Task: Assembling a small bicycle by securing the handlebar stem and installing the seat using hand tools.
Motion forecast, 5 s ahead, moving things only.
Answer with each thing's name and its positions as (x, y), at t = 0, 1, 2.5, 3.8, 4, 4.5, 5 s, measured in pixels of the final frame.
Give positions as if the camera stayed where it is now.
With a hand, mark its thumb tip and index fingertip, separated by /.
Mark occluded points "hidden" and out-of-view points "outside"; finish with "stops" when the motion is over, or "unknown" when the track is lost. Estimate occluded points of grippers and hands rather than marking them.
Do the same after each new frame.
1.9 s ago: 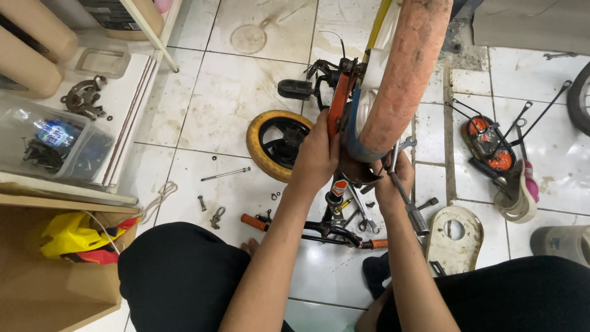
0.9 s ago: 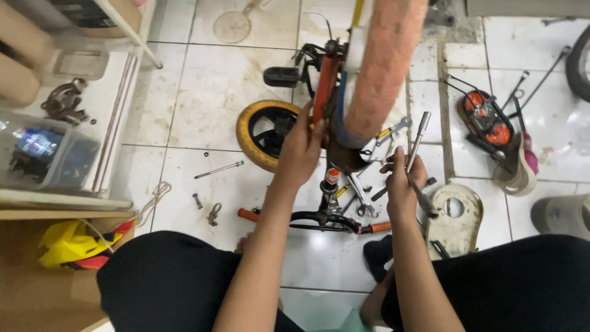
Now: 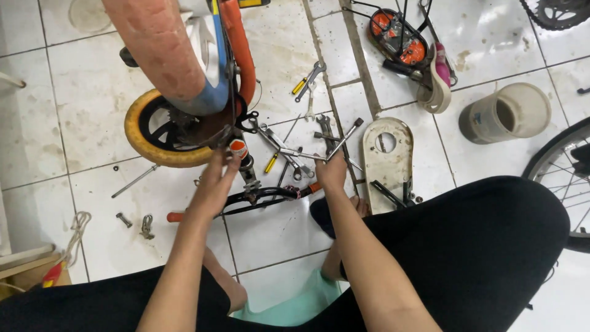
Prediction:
small orange and black bicycle: (214, 111) (224, 115) (211, 116) (240, 107) (239, 105) (258, 111) (210, 121)
silver Y-shaped socket wrench: (327, 159) (341, 166) (348, 108) (321, 130) stops
left hand: (239, 149)/(230, 143) (252, 201)/(231, 157) (253, 192)/(230, 156) (243, 224)/(239, 190) (245, 217)/(239, 193) (245, 213)/(248, 196) (106, 86)/(124, 79)
right hand: (318, 157)/(330, 156) (334, 170)/(345, 167) (343, 110)/(357, 110) (255, 197)/(268, 199) (251, 194)/(266, 201) (273, 185)/(281, 199) (267, 23)/outside

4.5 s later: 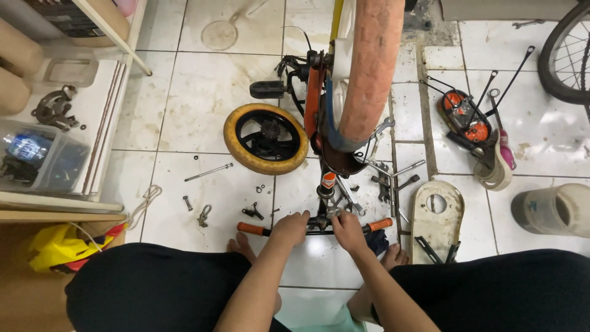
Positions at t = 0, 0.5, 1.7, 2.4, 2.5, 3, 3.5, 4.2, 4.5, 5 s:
left hand: (300, 229)/(304, 215) (278, 103)/(282, 100) (309, 94)/(316, 80) (316, 103)/(315, 86) (315, 102)/(315, 84) (317, 106)/(313, 89) (315, 110)/(314, 91) stops
right hand: (334, 211)/(337, 225) (430, 96)/(422, 76) outside (341, 178)/(352, 145) (345, 227)/(343, 209) (356, 137)/(386, 99) (348, 115)/(398, 64) (354, 124)/(394, 92) (346, 164)/(378, 151) (349, 167)/(374, 149)

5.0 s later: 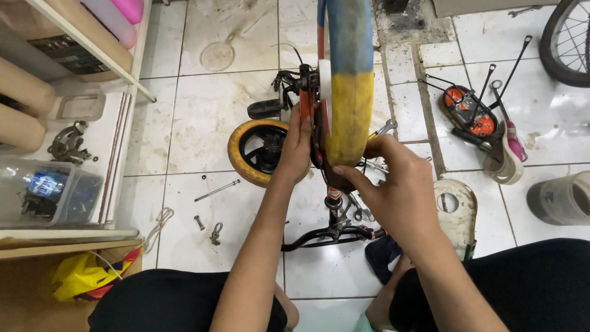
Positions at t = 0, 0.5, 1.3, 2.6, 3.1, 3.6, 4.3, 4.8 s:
small orange and black bicycle: (337, 159) (339, 159) (338, 158) (327, 154) (330, 154) (331, 153) (333, 145) (334, 145)
left hand: (306, 121)/(306, 98) (306, 120)/(308, 100) (305, 116)/(304, 97) (316, 241)/(311, 225) (321, 237)/(316, 226) (317, 233)/(316, 230) (314, 234)/(318, 229) (317, 233)/(316, 224)
right hand: (341, 173)/(363, 153) (341, 163)/(361, 150) (338, 151)/(364, 117) (322, 141)/(342, 100) (330, 154)/(348, 115) (330, 165)/(343, 127) (327, 155)/(343, 123) (324, 160)/(344, 135)

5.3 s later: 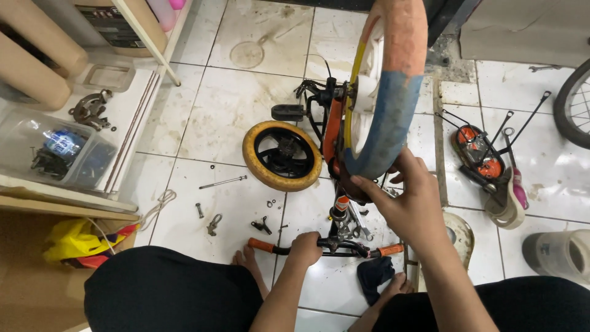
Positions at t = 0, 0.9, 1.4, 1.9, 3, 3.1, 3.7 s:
small orange and black bicycle: (353, 166) (354, 167) (355, 169) (353, 166) (341, 166) (341, 167) (343, 179)
right hand: (349, 182)/(377, 160) (362, 164)/(378, 150) (426, 177)/(411, 170) (345, 237)/(345, 231) (334, 257)/(343, 253) stops

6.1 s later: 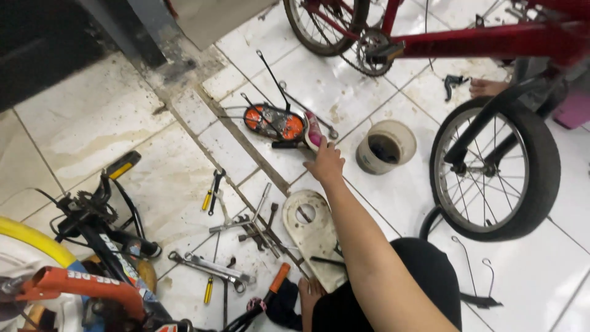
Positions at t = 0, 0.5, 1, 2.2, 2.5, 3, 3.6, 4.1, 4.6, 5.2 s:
small orange and black bicycle: hidden hidden (129, 268) (132, 259) (134, 277) (144, 276) (146, 265) (152, 259) (146, 275) (103, 330)
pink and white bicycle seat with post: (313, 135) (316, 134) (319, 144) (289, 172) (278, 213) (274, 297) outside outside outside outside
right hand: (306, 165)/(324, 139) (317, 160)/(326, 152) (319, 157)/(330, 155) (295, 166)/(306, 174) (276, 200)/(290, 201) (265, 278)/(277, 256) (260, 327)/(262, 308) (267, 322)/(261, 305) outside outside

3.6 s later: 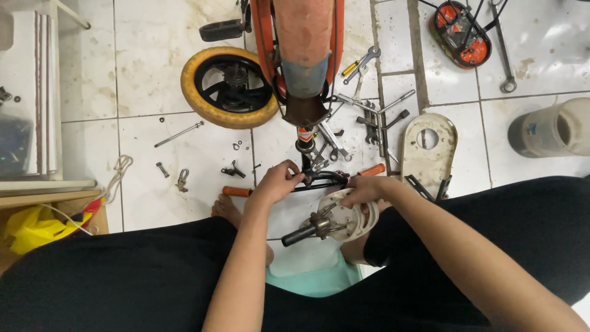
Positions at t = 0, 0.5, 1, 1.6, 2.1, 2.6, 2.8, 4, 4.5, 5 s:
small orange and black bicycle: (304, 94) (311, 93) (308, 99) (305, 102) (310, 101) (310, 97) (316, 97) (300, 71) (292, 48) (292, 30)
pink and white bicycle seat with post: (343, 217) (318, 223) (312, 226) stops
left hand: (299, 178)/(296, 175) (299, 176)/(296, 173) (289, 179)/(283, 175) outside/(267, 2) (268, 2)/outside outside/(275, 17) (246, 7)/(265, 2) (313, 207)/(292, 189) (306, 196)/(284, 197) (305, 184)/(278, 186)
right hand: (349, 206)/(349, 196) (342, 210)/(341, 196) (292, 183)/(306, 173) (287, 151)/(292, 159) (289, 149)/(293, 159) (294, 148)/(297, 160) (299, 150)/(302, 158) (286, 137)/(294, 156) (284, 147)/(294, 164) (324, 175)/(349, 181)

